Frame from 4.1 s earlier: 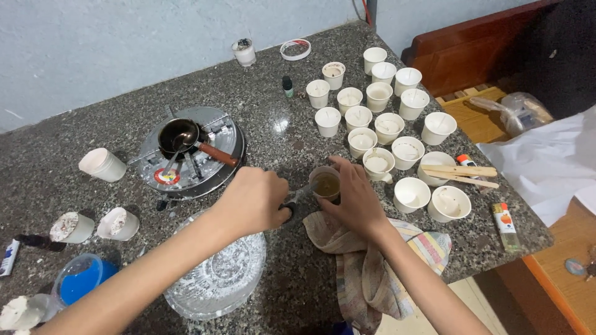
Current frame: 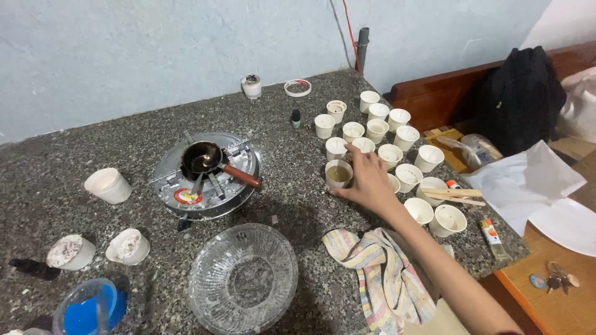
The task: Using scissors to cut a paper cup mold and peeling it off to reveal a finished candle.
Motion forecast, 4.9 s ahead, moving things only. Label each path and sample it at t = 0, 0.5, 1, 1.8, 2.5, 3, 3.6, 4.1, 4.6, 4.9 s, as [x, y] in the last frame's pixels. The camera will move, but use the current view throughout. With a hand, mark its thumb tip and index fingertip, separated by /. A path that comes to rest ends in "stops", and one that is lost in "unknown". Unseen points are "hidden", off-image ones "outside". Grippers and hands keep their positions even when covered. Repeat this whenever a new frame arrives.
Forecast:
off-white molded candle: hidden outside outside outside outside outside outside outside outside [174, 277]
right hand: [333, 194]/[345, 148] [368, 252]/[374, 237] [360, 238]/[363, 237] [357, 239]/[360, 235] [370, 239]/[367, 233] [367, 241]/[365, 230] [333, 214]/[331, 205] [286, 230]/[282, 217] [276, 235]/[268, 225] [218, 270]/[195, 256]

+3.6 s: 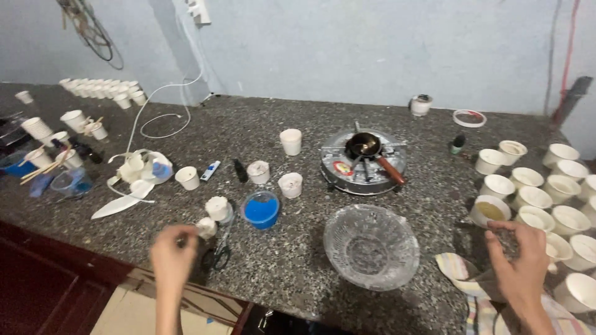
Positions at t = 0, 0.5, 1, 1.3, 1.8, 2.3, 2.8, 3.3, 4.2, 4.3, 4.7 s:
off-white molded candle: [217, 207] [217, 207] [254, 191] [353, 197] [400, 195] [409, 193] [410, 198] [396, 207] [228, 192] stops
left hand: [192, 238]/[196, 230] [236, 218]/[200, 199] [266, 200]/[244, 187] [362, 212]/[342, 181] [387, 211]/[384, 192] [394, 199]/[393, 196] [389, 215]/[392, 213] [414, 223]/[399, 196] [230, 192]/[219, 175] [225, 192]/[207, 187] [241, 209]/[214, 193]
right hand: [491, 235]/[492, 226] [438, 220]/[439, 209] [429, 218]/[425, 208] [392, 206]/[370, 193] [401, 202]/[400, 193] [403, 211]/[423, 189] [403, 216]/[427, 196] [388, 225]/[407, 207] [401, 211]/[403, 212] [402, 209]/[404, 210] [397, 214]/[404, 209]

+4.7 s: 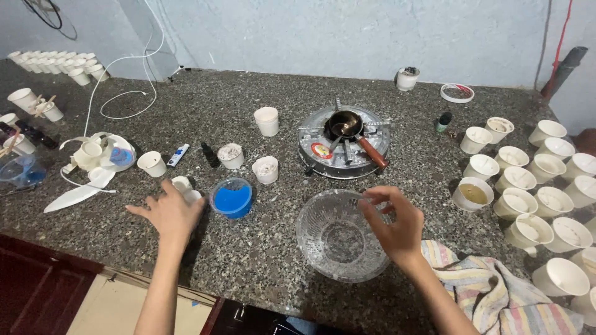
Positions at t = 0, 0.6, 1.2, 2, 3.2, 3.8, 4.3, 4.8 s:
black-handled scissors: [190, 241] [190, 241] [190, 241] [190, 241] hidden [185, 249] [196, 187] [350, 150]
smooth white wax piece: [193, 198] [286, 174] [200, 176] [207, 183] stops
cream molded candle with wick: [174, 219] [174, 219] [174, 210] [173, 198] [370, 198] [368, 199] [372, 197] [382, 193]
left hand: [200, 201]/[168, 186] [296, 188]/[274, 156] [206, 184]/[190, 157] [188, 208]/[156, 167] [221, 192]/[209, 175] [195, 252]/[179, 262] [198, 196]/[198, 199] [353, 153]/[349, 165]
right hand: [361, 200]/[368, 194] [361, 200]/[368, 189] [363, 199]/[370, 189] [366, 199]/[368, 192] [386, 190]/[359, 190] [384, 191]/[359, 192] [390, 186]/[361, 190] [411, 178]/[363, 181]

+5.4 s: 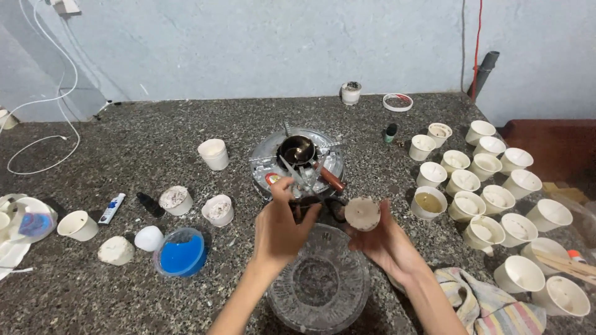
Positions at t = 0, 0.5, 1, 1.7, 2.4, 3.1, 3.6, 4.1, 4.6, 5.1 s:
black-handled scissors: [308, 189] [280, 178] [278, 178] [302, 200] [339, 219] [355, 234] [351, 230] stops
cream molded candle with wick: [362, 214] [355, 234] [335, 239] [364, 215] [359, 221] [353, 214] stops
left hand: [318, 207]/[294, 182] [283, 186]/[280, 180] [279, 183]/[295, 186] [296, 191]/[326, 191] [331, 218]/[347, 205] [353, 240]/[342, 196] [349, 236]/[342, 199] [345, 230]/[344, 205] [347, 233]/[344, 201] [346, 235]/[344, 202]
right hand: [384, 204]/[354, 203] [374, 207]/[329, 224] [330, 248]/[331, 243] [385, 203]/[356, 212] [378, 206]/[352, 212] [363, 212]/[347, 207] [357, 213]/[346, 207] [366, 214]/[346, 214] [369, 223]/[349, 209] [367, 219]/[348, 203]

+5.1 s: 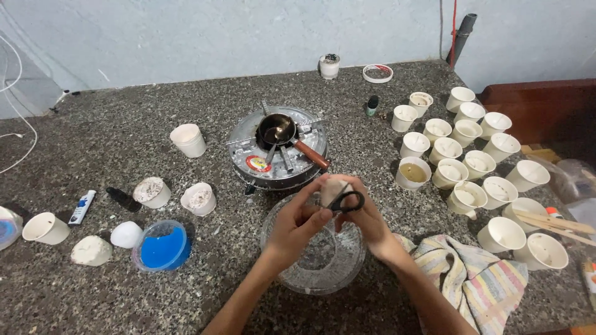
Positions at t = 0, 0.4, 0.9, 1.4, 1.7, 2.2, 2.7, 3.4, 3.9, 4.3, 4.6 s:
right hand: [350, 193]/[330, 179] [355, 195]/[321, 199] [348, 198]/[324, 192] [349, 197]/[331, 180] [350, 198]/[329, 181] [347, 203]/[331, 176] [341, 203]/[332, 175] [340, 199]/[332, 185] [344, 195]/[333, 191] [346, 205]/[339, 194] [355, 199]/[345, 184]

